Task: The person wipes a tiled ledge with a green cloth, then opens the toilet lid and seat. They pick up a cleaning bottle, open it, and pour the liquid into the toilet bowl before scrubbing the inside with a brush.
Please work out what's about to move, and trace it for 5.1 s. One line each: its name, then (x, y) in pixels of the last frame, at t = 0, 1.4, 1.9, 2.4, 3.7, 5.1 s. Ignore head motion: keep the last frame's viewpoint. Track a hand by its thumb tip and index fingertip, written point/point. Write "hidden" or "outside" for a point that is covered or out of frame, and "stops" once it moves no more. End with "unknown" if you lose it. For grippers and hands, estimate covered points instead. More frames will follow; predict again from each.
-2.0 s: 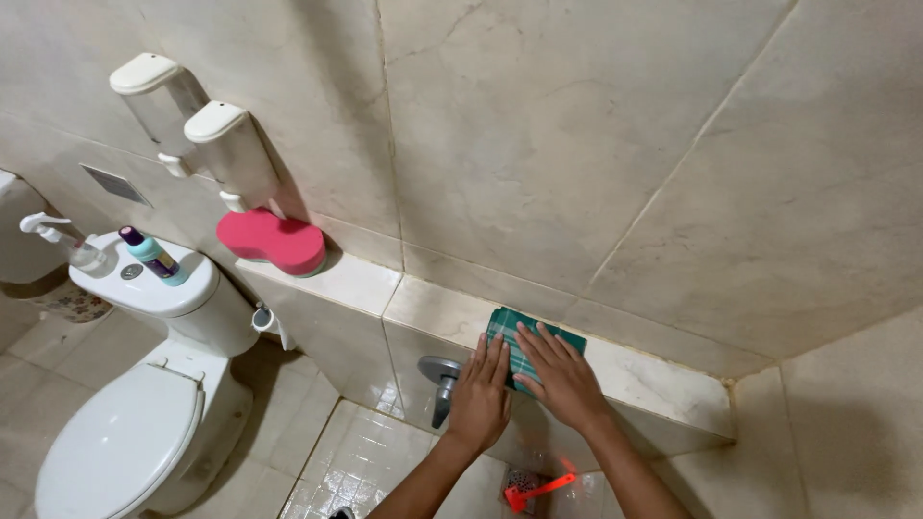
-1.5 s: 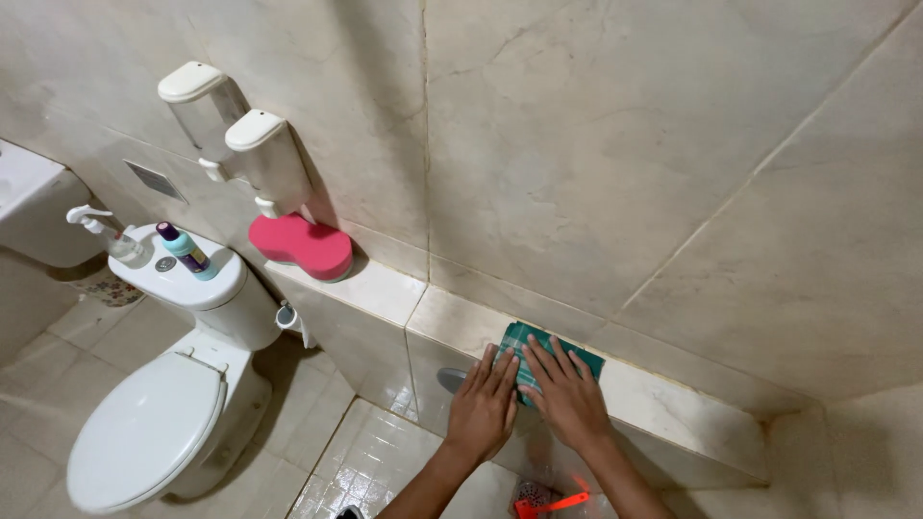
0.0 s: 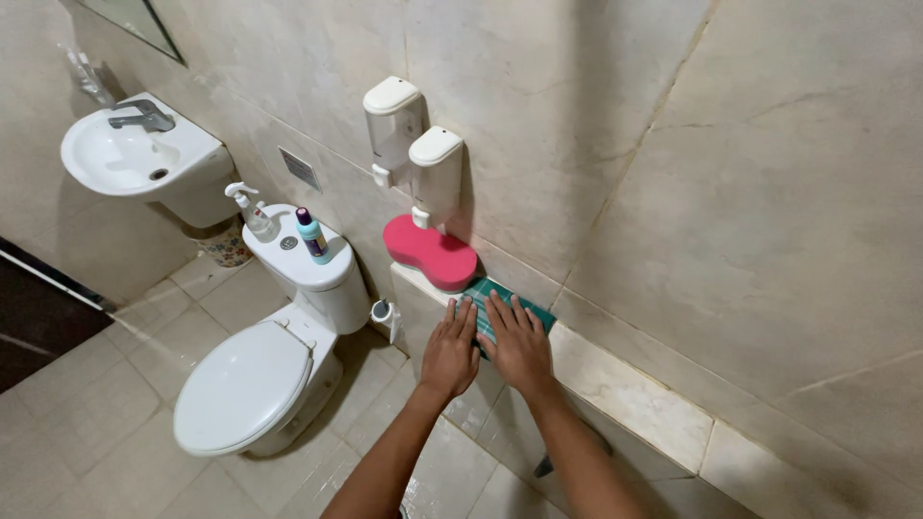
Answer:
green plaid cloth: (502, 317) (687, 449) (621, 403) (519, 328) (746, 487) outside
left hand: (473, 344)/(473, 306) (641, 477)/(653, 433) (575, 427)/(583, 384) (481, 351)/(483, 311) (685, 518)/(708, 470) outside/(838, 507)
right hand: (479, 337)/(488, 300) (656, 468)/(666, 421) (588, 420)/(600, 376) (488, 341)/(498, 305) (716, 508)/(726, 457) outside

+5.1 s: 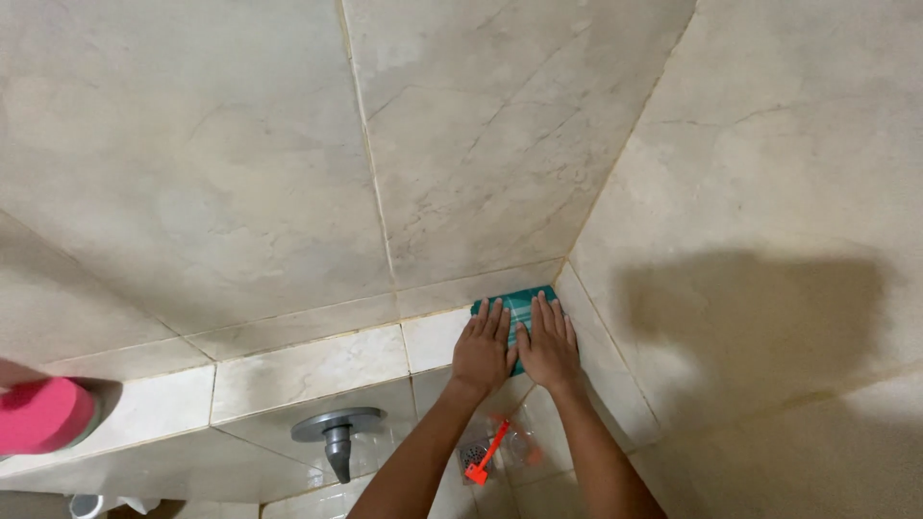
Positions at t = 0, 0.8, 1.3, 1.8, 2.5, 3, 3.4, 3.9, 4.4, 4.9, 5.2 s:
green plaid cloth: (516, 326) (507, 348) (515, 331) (516, 331) (521, 330) (517, 325) (518, 335) (515, 328) (473, 356) (411, 372) (411, 368)
left hand: (516, 345)/(505, 309) (495, 366)/(495, 335) (505, 340)/(500, 313) (508, 351)/(504, 321) (513, 351)/(507, 321) (510, 337)/(506, 310) (510, 354)/(504, 325) (507, 341)/(503, 311) (459, 368)/(458, 338) (389, 386)/(388, 353) (392, 379)/(389, 349)
right hand: (520, 325)/(538, 298) (510, 350)/(528, 321) (514, 325)/(533, 298) (519, 334)/(538, 307) (522, 332)/(542, 304) (518, 321)/(539, 295) (519, 339)/(539, 310) (515, 323)/(536, 297) (468, 353)/(490, 323) (406, 385)/(420, 347) (407, 374)/(419, 336)

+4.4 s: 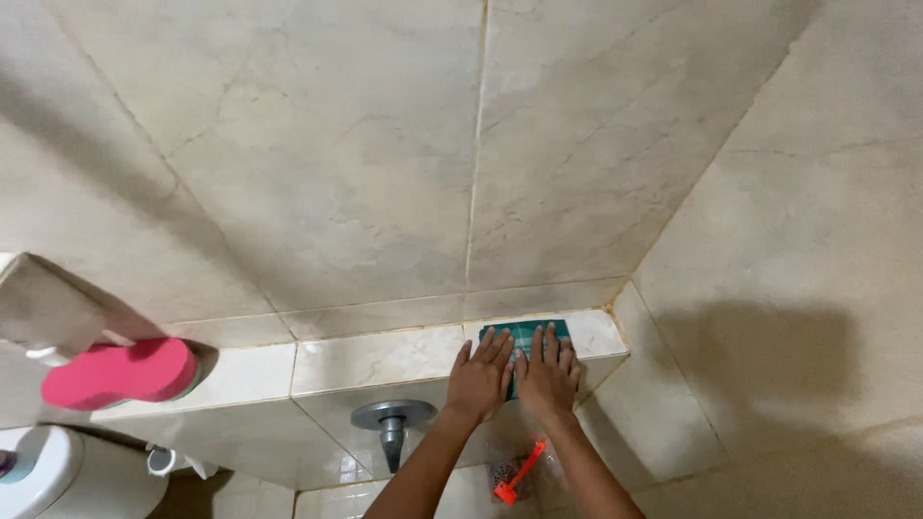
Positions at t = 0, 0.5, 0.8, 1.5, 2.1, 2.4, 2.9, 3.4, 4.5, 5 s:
green plaid cloth: (524, 358) (465, 366) (464, 362) (465, 358) (467, 361) (465, 361) (457, 359) (462, 353) (454, 351) (419, 350)
left hand: (510, 367)/(510, 338) (444, 376)/(445, 345) (447, 370)/(446, 342) (453, 374)/(443, 339) (447, 351)/(442, 331) (447, 349)/(440, 331) (447, 377)/(441, 346) (448, 356)/(446, 333) (442, 385)/(433, 351) (405, 382)/(394, 352)
right hand: (518, 354)/(541, 328) (459, 378)/(474, 343) (460, 367)/(474, 333) (465, 375)/(473, 339) (462, 365)/(471, 332) (462, 359)/(470, 326) (459, 365)/(470, 331) (461, 352)/(475, 319) (448, 382)/(431, 338) (410, 384)/(391, 339)

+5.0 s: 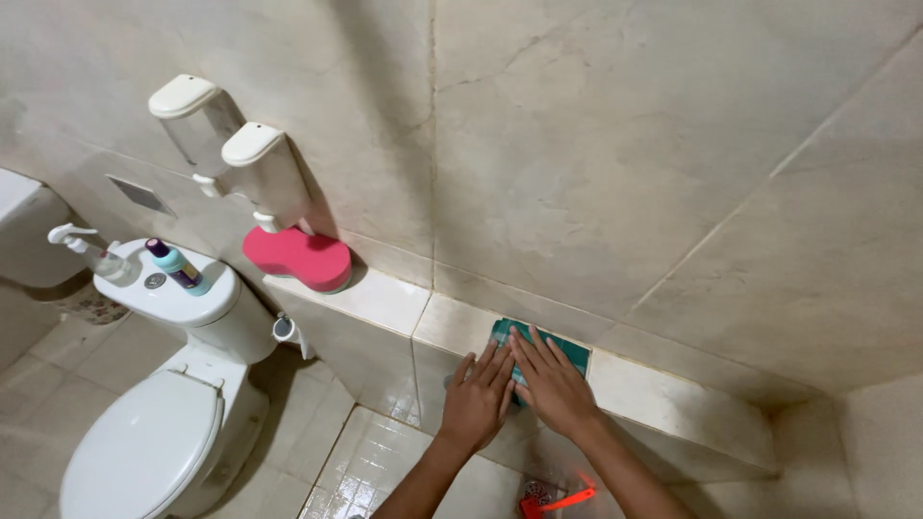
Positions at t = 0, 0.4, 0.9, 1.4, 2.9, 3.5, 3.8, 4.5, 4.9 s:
green plaid cloth: (537, 359) (461, 326) (399, 300) (419, 308) (430, 309) (391, 292) (389, 290) (435, 307) (508, 333)
left hand: (511, 384)/(512, 350) (438, 349)/(435, 319) (377, 317)/(374, 293) (403, 334)/(396, 304) (409, 324)/(407, 296) (372, 305)/(369, 280) (371, 302)/(366, 277) (422, 325)/(414, 298) (498, 355)/(488, 322)
right hand: (514, 386)/(513, 336) (444, 351)/(437, 305) (384, 322)/(375, 279) (407, 338)/(400, 295) (412, 331)/(413, 292) (373, 308)/(373, 275) (371, 304)/(371, 271) (424, 327)/(418, 294) (500, 354)/(491, 319)

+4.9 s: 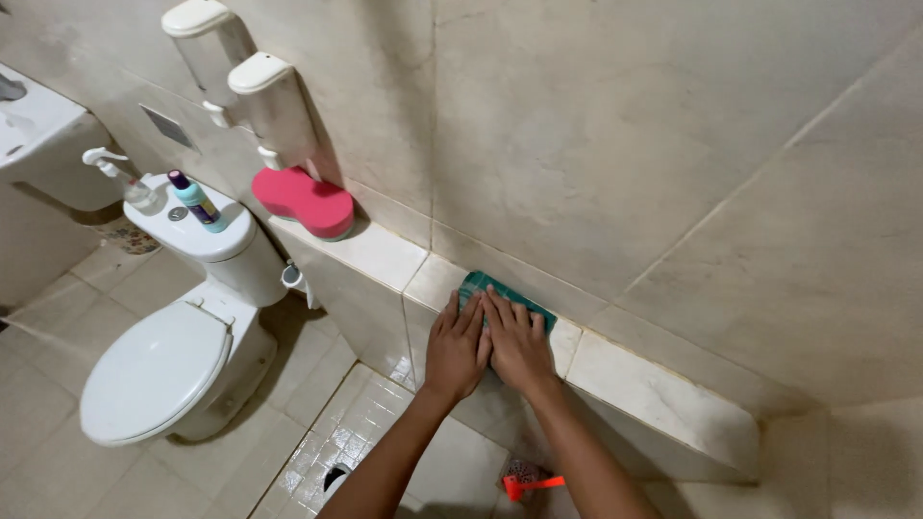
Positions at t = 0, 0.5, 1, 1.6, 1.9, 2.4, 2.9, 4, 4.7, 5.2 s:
green plaid cloth: (500, 311) (547, 346) (552, 357) (560, 370) (604, 393) (678, 426) (679, 429) (496, 339) stops
left hand: (487, 332)/(481, 298) (534, 366)/(529, 329) (519, 369)/(540, 332) (530, 385)/(551, 344) (580, 411)/(596, 367) (671, 449)/(676, 396) (652, 452)/(669, 400) (464, 357)/(479, 314) (474, 348)/(482, 318) (469, 342)/(479, 320)
right hand: (490, 331)/(485, 295) (536, 369)/(534, 326) (532, 364)/(570, 344) (545, 378)/(579, 358) (593, 405)/(625, 383) (693, 430)/(722, 411) (681, 431)/(710, 412) (471, 354)/(500, 317) (491, 352)/(499, 324) (490, 349)/(495, 326)

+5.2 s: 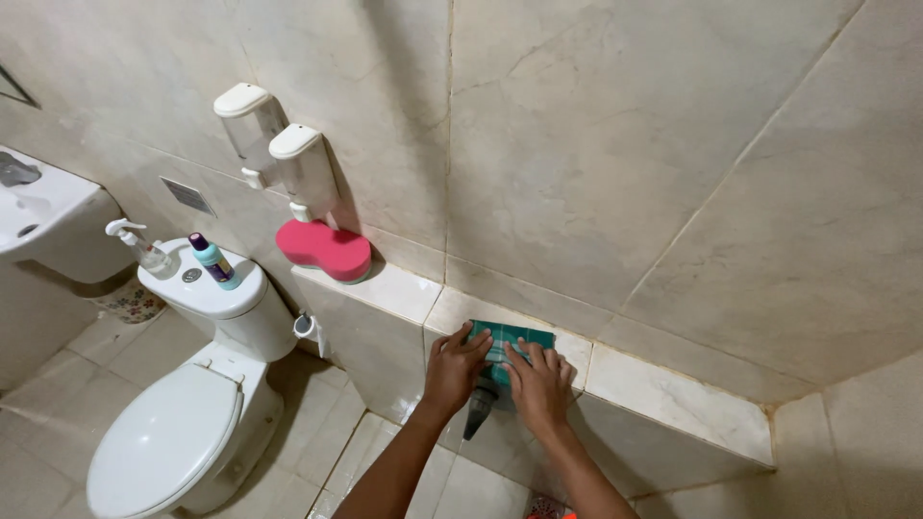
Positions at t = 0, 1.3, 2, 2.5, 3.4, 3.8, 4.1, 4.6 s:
green plaid cloth: (509, 356) (394, 300) (395, 289) (391, 289) (387, 290) (382, 290) stops
left hand: (483, 363)/(491, 341) (396, 345)/(391, 308) (394, 324)/(393, 291) (394, 325)/(393, 290) (392, 327)/(392, 296) (339, 360)/(317, 329) (283, 393)/(255, 367) (211, 433)/(174, 409)
right hand: (504, 367)/(507, 344) (402, 337)/(392, 298) (398, 321)/(396, 282) (397, 319)/(394, 281) (394, 319)/(393, 284) (389, 317)/(388, 294) (355, 330)/(351, 312) (313, 363)/(298, 330)

